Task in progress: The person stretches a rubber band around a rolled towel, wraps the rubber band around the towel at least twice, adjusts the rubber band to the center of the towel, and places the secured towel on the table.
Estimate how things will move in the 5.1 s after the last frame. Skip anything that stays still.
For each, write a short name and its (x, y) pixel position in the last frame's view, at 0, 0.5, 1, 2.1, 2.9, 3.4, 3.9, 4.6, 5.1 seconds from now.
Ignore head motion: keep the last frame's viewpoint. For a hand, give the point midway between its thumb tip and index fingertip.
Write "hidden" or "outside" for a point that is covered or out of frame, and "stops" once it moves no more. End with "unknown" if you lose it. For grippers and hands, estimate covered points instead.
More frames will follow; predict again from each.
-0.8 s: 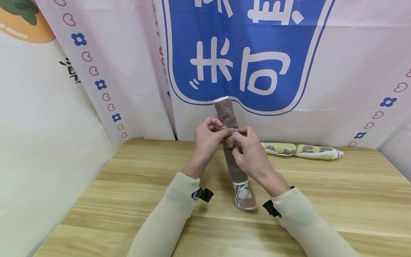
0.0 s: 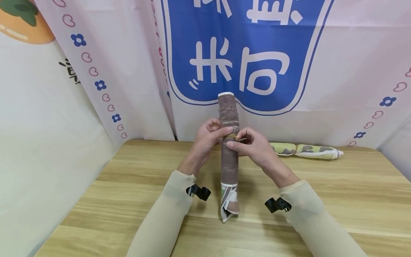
brown and white rolled towel: (229, 156) (234, 157) (235, 155) (234, 158) (236, 157) (236, 157) (234, 156) (230, 143) (234, 142)
yellow rubber band: (231, 136) (228, 140) (233, 137) (229, 143) (231, 139) (228, 141) (229, 140) (224, 132) (227, 132)
left hand: (221, 127) (219, 129) (221, 127) (219, 128) (218, 130) (219, 131) (218, 129) (210, 122) (205, 118)

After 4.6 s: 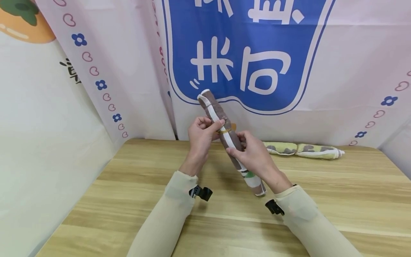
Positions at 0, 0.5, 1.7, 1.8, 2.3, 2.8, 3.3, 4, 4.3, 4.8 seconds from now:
brown and white rolled towel: (231, 143) (235, 142) (243, 146) (243, 148) (243, 149) (245, 148) (257, 149) (275, 152) (282, 155) (290, 156)
yellow rubber band: (225, 131) (228, 132) (236, 146) (237, 148) (237, 148) (238, 147) (252, 149) (270, 152) (276, 154) (285, 156)
left hand: (211, 122) (206, 118) (212, 142) (213, 144) (212, 144) (214, 146) (227, 149) (245, 151) (250, 154) (256, 154)
right hand: (226, 143) (231, 142) (242, 148) (242, 149) (243, 150) (253, 152) (268, 152) (286, 155) (291, 157) (300, 158)

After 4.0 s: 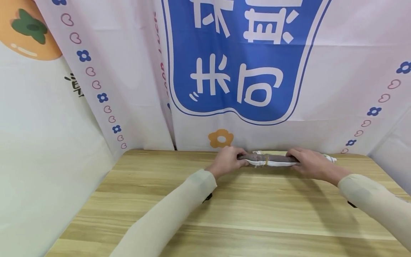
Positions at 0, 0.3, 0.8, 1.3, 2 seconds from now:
brown and white rolled towel: (272, 160) (278, 162) (286, 164) (292, 166) (297, 166)
yellow rubber band: (266, 160) (273, 162) (281, 164) (289, 166) (295, 166)
left hand: (243, 159) (248, 162) (254, 162) (259, 165) (263, 166)
right hand: (282, 163) (287, 164) (295, 165) (304, 167) (309, 169)

